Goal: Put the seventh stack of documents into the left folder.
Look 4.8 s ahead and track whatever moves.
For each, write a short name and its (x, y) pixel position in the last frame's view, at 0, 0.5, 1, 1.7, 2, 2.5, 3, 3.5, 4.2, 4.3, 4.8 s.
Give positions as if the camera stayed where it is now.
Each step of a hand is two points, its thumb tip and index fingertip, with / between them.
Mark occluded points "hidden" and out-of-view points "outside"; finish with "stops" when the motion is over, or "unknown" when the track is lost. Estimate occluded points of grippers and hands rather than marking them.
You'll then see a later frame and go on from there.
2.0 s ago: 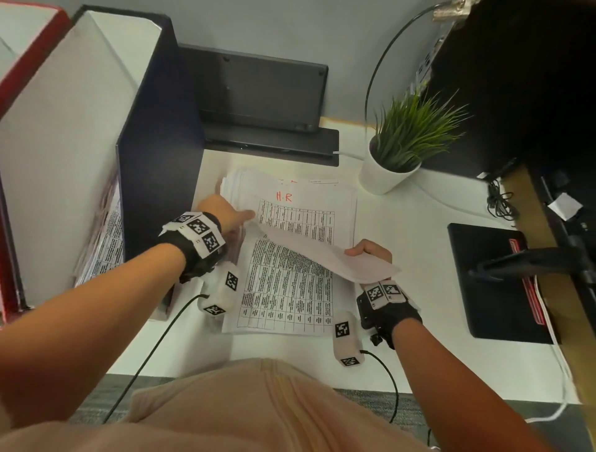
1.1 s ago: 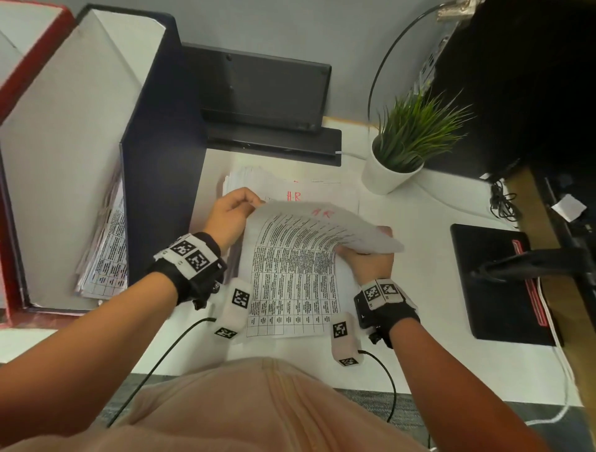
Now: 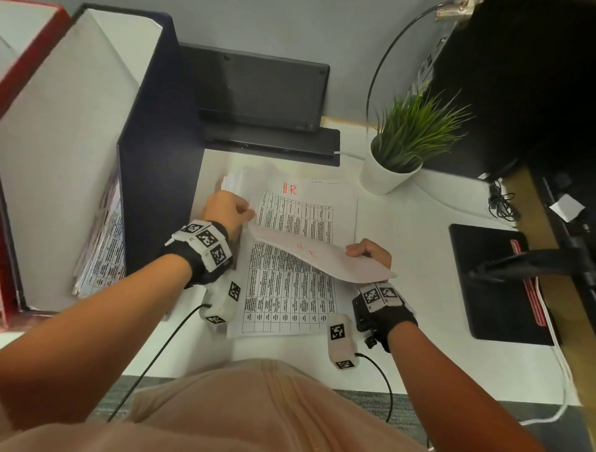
HR-labelled stack of printed text tables: (296, 263) (296, 260) (309, 233) (319, 181) (314, 176) (81, 50) outside outside outside outside outside
left hand: (254, 209)/(251, 220) (250, 207)/(255, 209) (282, 204)/(276, 186) (272, 179)/(271, 162) (276, 193)/(272, 189) (97, 79)/(84, 96) outside outside (9, 203)/(13, 203) (2, 198)/(2, 194) outside
right hand: (347, 252)/(354, 253) (339, 251)/(369, 233) (347, 216)/(357, 212) (347, 190)/(363, 180) (338, 199)/(350, 190) (334, 196)/(341, 180) (327, 252)/(354, 231) (318, 259)/(348, 234) (324, 264)/(359, 233) (325, 264)/(361, 233) (324, 266)/(352, 234)

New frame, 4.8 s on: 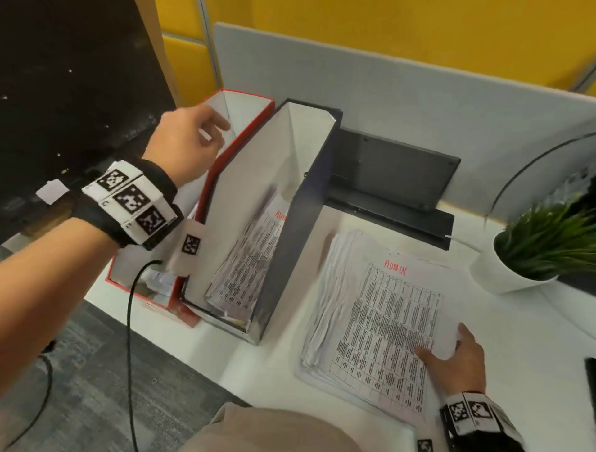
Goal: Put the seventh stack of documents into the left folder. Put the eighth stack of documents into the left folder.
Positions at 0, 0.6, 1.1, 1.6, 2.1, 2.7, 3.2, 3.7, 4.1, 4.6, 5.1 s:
ADMIN-labelled stack of printed tables: (389, 336) (389, 336) (395, 337) (398, 341) (396, 341) (399, 342) (403, 337) (401, 346) stops
left hand: (218, 135)/(229, 126) (358, 281)/(345, 289) (361, 280)/(350, 287) (351, 280)/(362, 285) (362, 280)/(335, 269) (362, 270)/(357, 273) (346, 281)/(354, 290) (364, 281)/(341, 276) (360, 274)/(366, 277) (347, 283)/(355, 286) (362, 279)/(347, 285)
right hand: (416, 351)/(455, 328) (416, 349)/(453, 324) (414, 348)/(462, 322) (425, 334)/(475, 315) (444, 354)/(447, 352) (448, 354)/(451, 350) (436, 343)/(450, 329) (445, 356)/(445, 355) (448, 355)/(456, 353) (436, 343)/(456, 329) (450, 356)/(463, 360)

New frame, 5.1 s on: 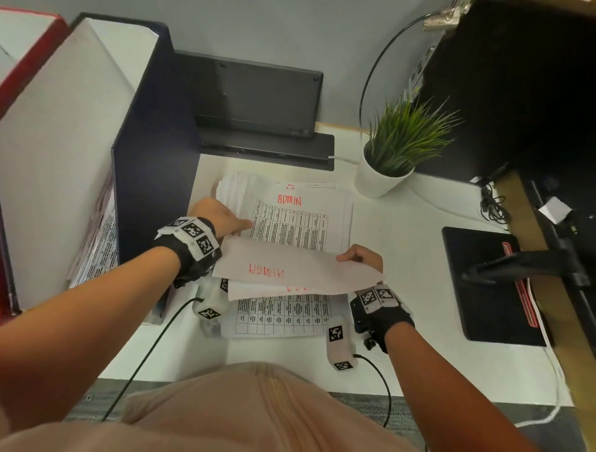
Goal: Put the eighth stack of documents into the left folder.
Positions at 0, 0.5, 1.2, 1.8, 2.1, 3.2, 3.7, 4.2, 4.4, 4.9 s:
ADMIN-labelled stack of printed tables: (291, 270) (291, 267) (292, 268) (291, 266) (291, 265) (291, 266) (292, 265) (292, 265) (295, 270) (300, 235)
left hand: (251, 220)/(239, 231) (244, 213)/(241, 214) (230, 210)/(237, 215) (241, 215)/(244, 207) (243, 219)/(249, 215) (229, 200)/(241, 210) (246, 223)/(234, 231) (233, 226)/(245, 225) (234, 222)/(250, 222) (268, 219)/(264, 197)

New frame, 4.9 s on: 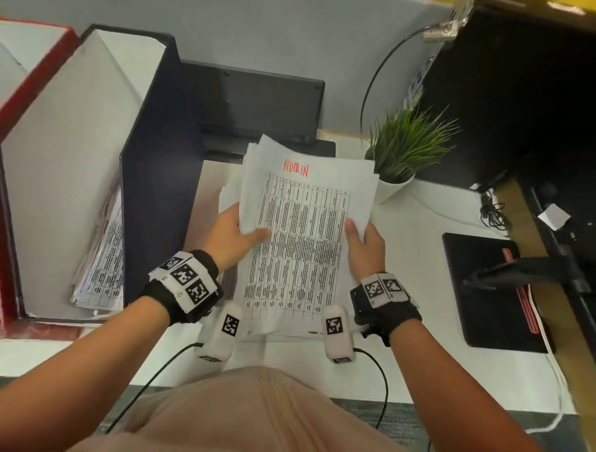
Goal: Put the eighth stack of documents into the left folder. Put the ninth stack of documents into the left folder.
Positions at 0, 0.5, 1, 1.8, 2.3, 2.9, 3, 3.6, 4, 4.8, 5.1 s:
ADMIN-labelled stack of printed tables: (303, 240) (307, 198) (303, 193) (0, 101) (110, 204) (104, 259) stops
HR-labelled stack of ruled forms: (276, 269) (276, 269) (276, 269) (276, 269) (276, 269) (276, 269) (276, 269) (276, 269) (288, 262) (289, 264) (293, 278)
left hand: (271, 225)/(266, 203) (275, 170)/(264, 151) (279, 216)/(262, 200) outside (113, 218)/(92, 204) (98, 129)/(103, 129) (105, 90)/(117, 84) (244, 227)/(231, 236) (249, 229)/(239, 241) (244, 217)/(253, 220) (236, 211)/(235, 227)
right hand: (351, 218)/(349, 215) (349, 178)/(369, 165) (328, 215)/(338, 201) (327, 237)/(336, 223) (320, 271)/(347, 243) (321, 272)/(346, 243) (320, 271)/(345, 242) (319, 273)/(342, 239) (315, 274)/(332, 244) (321, 257)/(345, 233) (337, 269)/(345, 269)

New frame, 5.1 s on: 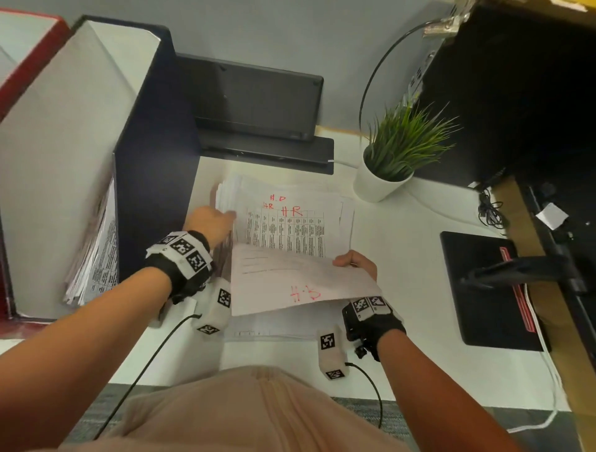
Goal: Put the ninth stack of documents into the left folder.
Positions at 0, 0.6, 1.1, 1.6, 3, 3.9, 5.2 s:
HR-labelled stack of ruled forms: (291, 278) (293, 266) (295, 265) (294, 271) (295, 277) (296, 262) (310, 168)
left hand: (233, 208)/(232, 225) (245, 209)/(240, 219) (238, 218)/(252, 220) (246, 225)/(235, 230) (249, 221)/(242, 215) (242, 228)/(255, 232) (261, 185)/(256, 167)
right hand: (335, 267)/(343, 268) (334, 265)/(337, 263) (342, 251)/(338, 249) (335, 266)/(339, 260) (334, 267)/(339, 266) (327, 261)/(334, 255) (339, 184)/(358, 170)

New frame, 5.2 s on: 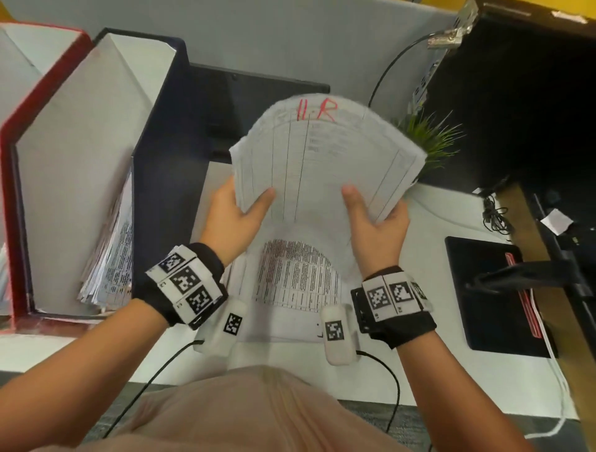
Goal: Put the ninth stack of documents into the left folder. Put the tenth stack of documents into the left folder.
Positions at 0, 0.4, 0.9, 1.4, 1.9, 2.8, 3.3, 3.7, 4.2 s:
HR-labelled stack of ruled forms: (319, 172) (313, 184) (266, 127) outside (9, 187) (7, 224) outside stops
ADMIN-labelled printed sheets: (296, 275) (296, 275) (296, 275) (296, 275) (296, 275) (296, 275) (296, 275) (296, 275) (288, 255)
left hand: (270, 189)/(266, 172) (276, 212)/(270, 204) (210, 152)/(192, 165) outside outside (9, 192)/outside (241, 163)/(247, 163) (261, 238)/(239, 244) (256, 225)/(256, 221)
right hand: (346, 188)/(365, 174) (326, 215)/(342, 201) (338, 198)/(341, 188) (325, 259)/(347, 245) (318, 276)/(349, 247) (321, 275)/(351, 247) (321, 273)/(348, 243) (317, 278)/(335, 248) (311, 281)/(332, 238)

